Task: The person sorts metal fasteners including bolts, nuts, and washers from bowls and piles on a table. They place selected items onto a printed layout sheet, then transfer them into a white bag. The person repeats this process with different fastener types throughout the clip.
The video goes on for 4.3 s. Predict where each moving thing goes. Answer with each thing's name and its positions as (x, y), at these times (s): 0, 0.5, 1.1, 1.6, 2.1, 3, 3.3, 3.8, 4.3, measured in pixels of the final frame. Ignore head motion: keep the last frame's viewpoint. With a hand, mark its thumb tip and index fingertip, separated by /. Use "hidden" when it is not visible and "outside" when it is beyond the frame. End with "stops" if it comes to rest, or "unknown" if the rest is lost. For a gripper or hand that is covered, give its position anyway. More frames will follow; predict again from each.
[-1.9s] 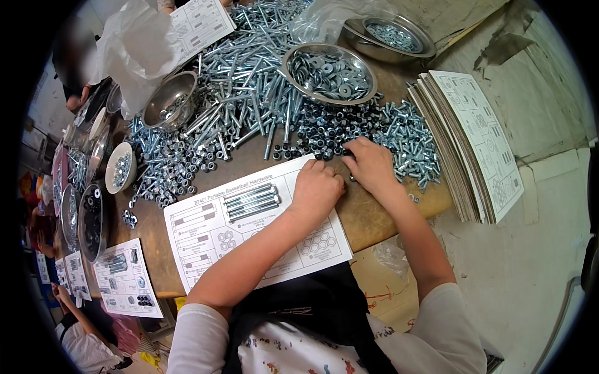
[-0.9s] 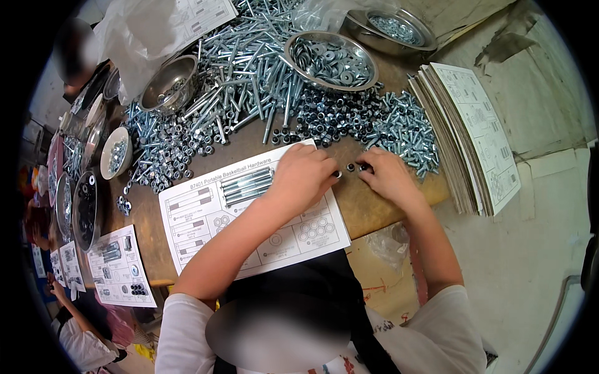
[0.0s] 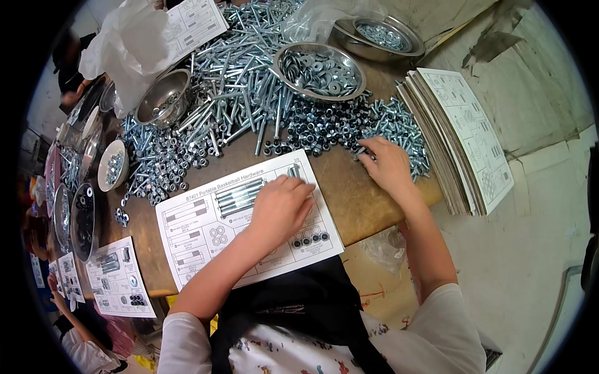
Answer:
few black lock nuts: hidden (329, 150) (333, 168) (305, 205) (295, 227) (298, 234) stops
pair of black lock nuts: hidden (336, 152) (351, 177) (334, 203) (312, 223) (311, 228) stops
left hand: (311, 201)/(311, 189) (317, 158)/(318, 151) (324, 172)/(329, 160) (309, 212)/(307, 202) (288, 235)/(282, 227) (291, 216)/(295, 208) (320, 191)/(319, 177) (301, 251)/(300, 214) (298, 255)/(294, 223)
right hand: (362, 158)/(362, 144) (338, 159)/(341, 151) (354, 182)/(352, 173) (336, 209)/(332, 201) (317, 227)/(313, 219) (324, 222)/(313, 216) (339, 217)/(331, 204) (320, 243)/(312, 226) (351, 97)/(348, 92)

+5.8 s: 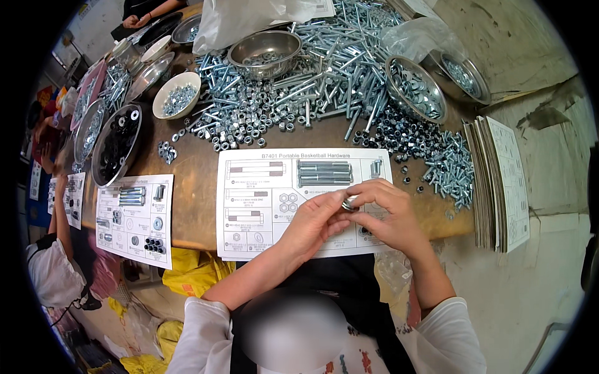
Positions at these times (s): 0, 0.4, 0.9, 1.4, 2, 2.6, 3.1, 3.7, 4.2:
small stack of flat washers: (349, 202) (375, 266) (376, 200) hidden hidden (377, 201) stops
few silver hex nuts: hidden hidden hidden (278, 121) (291, 134) (291, 198) (295, 198) (293, 203) (280, 200)
few silver hex nuts: hidden hidden hidden (249, 133) (256, 139) (265, 138) (273, 192) (277, 201) (269, 200)
left hand: (337, 194)/(353, 198) (365, 252)/(377, 260) (350, 243)/(361, 250) (256, 148)/(255, 142) (254, 153)/(260, 145) (275, 146)/(267, 141) (281, 202)/(282, 189) (282, 217)/(285, 192) (215, 142)/(215, 128)
right hand: (352, 216)/(357, 204) (373, 275)/(383, 266) (379, 207)/(383, 203) (286, 132)/(279, 121) (293, 139)/(294, 130) (294, 205)/(294, 196) (316, 197)/(315, 188) (298, 217)/(299, 196) (312, 209)/(313, 187)

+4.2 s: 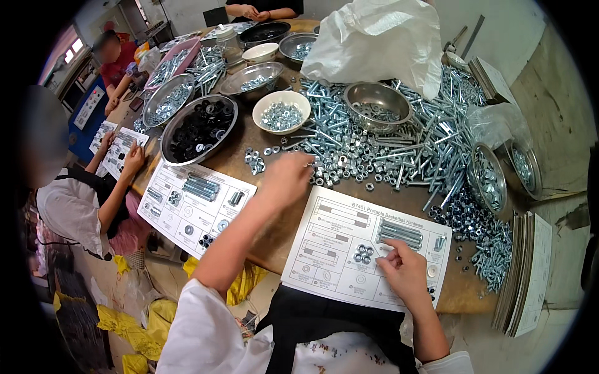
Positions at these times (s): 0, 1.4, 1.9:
silver hex bolt: (310, 165) (335, 260) (326, 262)
silver hex bolt: hidden (296, 142) (274, 155)
left hand: (310, 173)/(313, 160) (289, 149)/(286, 147) (265, 164)/(266, 157)
right hand: (379, 263)/(386, 245) (346, 268)/(346, 262) (341, 272)/(342, 263)

